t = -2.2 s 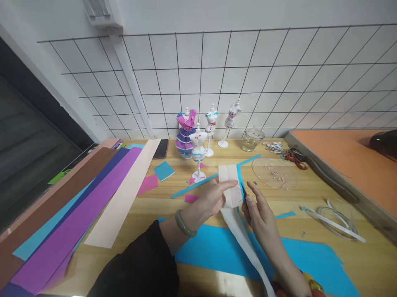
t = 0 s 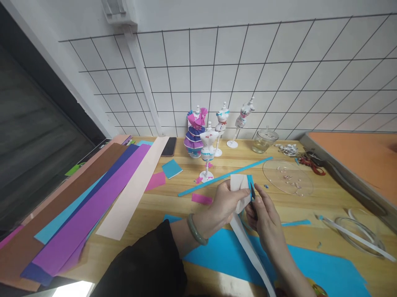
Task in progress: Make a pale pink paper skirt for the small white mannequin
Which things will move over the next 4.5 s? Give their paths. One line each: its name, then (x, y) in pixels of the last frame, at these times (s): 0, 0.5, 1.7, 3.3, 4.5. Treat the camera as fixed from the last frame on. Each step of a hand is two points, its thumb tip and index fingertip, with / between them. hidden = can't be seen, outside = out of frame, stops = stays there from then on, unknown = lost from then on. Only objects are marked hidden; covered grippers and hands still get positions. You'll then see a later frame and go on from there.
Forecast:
yellow and black thread snips: (253, 198) (254, 198) (250, 198) (253, 194) (271, 191)
left hand: (256, 190)/(248, 187) (255, 190)/(249, 188) (251, 183)/(243, 181) unknown
right hand: (255, 195)/(254, 184) (254, 194)/(252, 184) (251, 197)/(252, 184) (255, 194)/(254, 184) (274, 187)/(269, 181)

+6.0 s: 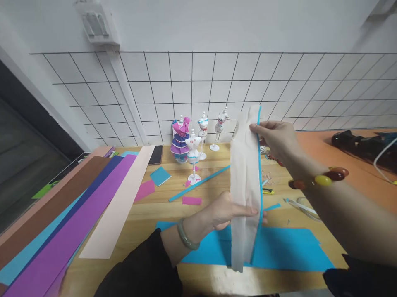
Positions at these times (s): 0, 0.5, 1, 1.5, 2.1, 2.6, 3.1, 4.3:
pale pink paper strip with blue trim: (246, 186) (265, 196) (244, 208) (238, 210) (226, 214) (224, 216) (224, 215) (228, 214)
left hand: (263, 213)/(263, 210) (263, 238)/(261, 227) (214, 242)/(210, 233) (180, 239)/(177, 233) (170, 236)/(170, 231) stops

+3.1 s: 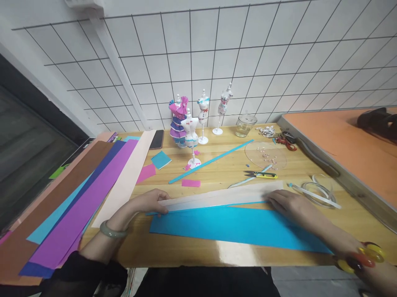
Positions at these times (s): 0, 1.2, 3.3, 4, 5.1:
pale pink paper strip with blue trim: (220, 197) (223, 196) (233, 213) stops
thin blue and white paper trimming: (243, 181) (243, 181) (243, 181) (232, 181) (223, 177)
short blue paper scrap: (262, 190) (262, 190) (262, 190) (262, 190) (227, 180)
right hand: (271, 202)/(266, 199) (302, 202)/(313, 219) (258, 198)/(253, 200) (230, 184)/(230, 191) (218, 197)/(213, 199)

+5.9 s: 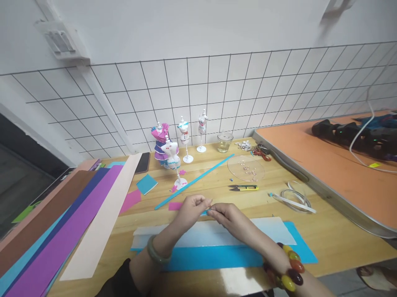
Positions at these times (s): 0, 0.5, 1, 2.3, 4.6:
thin blue and white paper trimming: (205, 212) (211, 222) (208, 211) (209, 206) hidden
short blue paper scrap: (205, 212) (213, 223) (209, 211) (210, 206) hidden
left hand: (213, 198)/(208, 209) (211, 225)/(208, 233) (209, 209)/(208, 215) (212, 207)/(210, 205) (210, 230)/(210, 234)
right hand: (206, 212)/(214, 224) (212, 217)/(214, 226) (212, 206)/(208, 210) (213, 210)/(209, 211) (243, 144)/(243, 141)

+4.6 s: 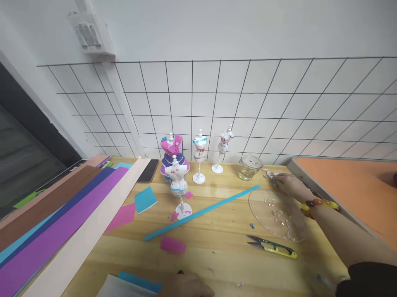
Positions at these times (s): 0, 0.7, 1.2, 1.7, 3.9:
pale pink paper strip with blue trim: (127, 290) (127, 290) (127, 290) outside (216, 282)
left hand: outside outside (169, 295)/(177, 282) (139, 271)/(147, 255) (176, 274)/(180, 267)
right hand: (274, 175)/(274, 171) (291, 174)/(291, 178) (275, 248)/(269, 243) outside outside/(255, 292)

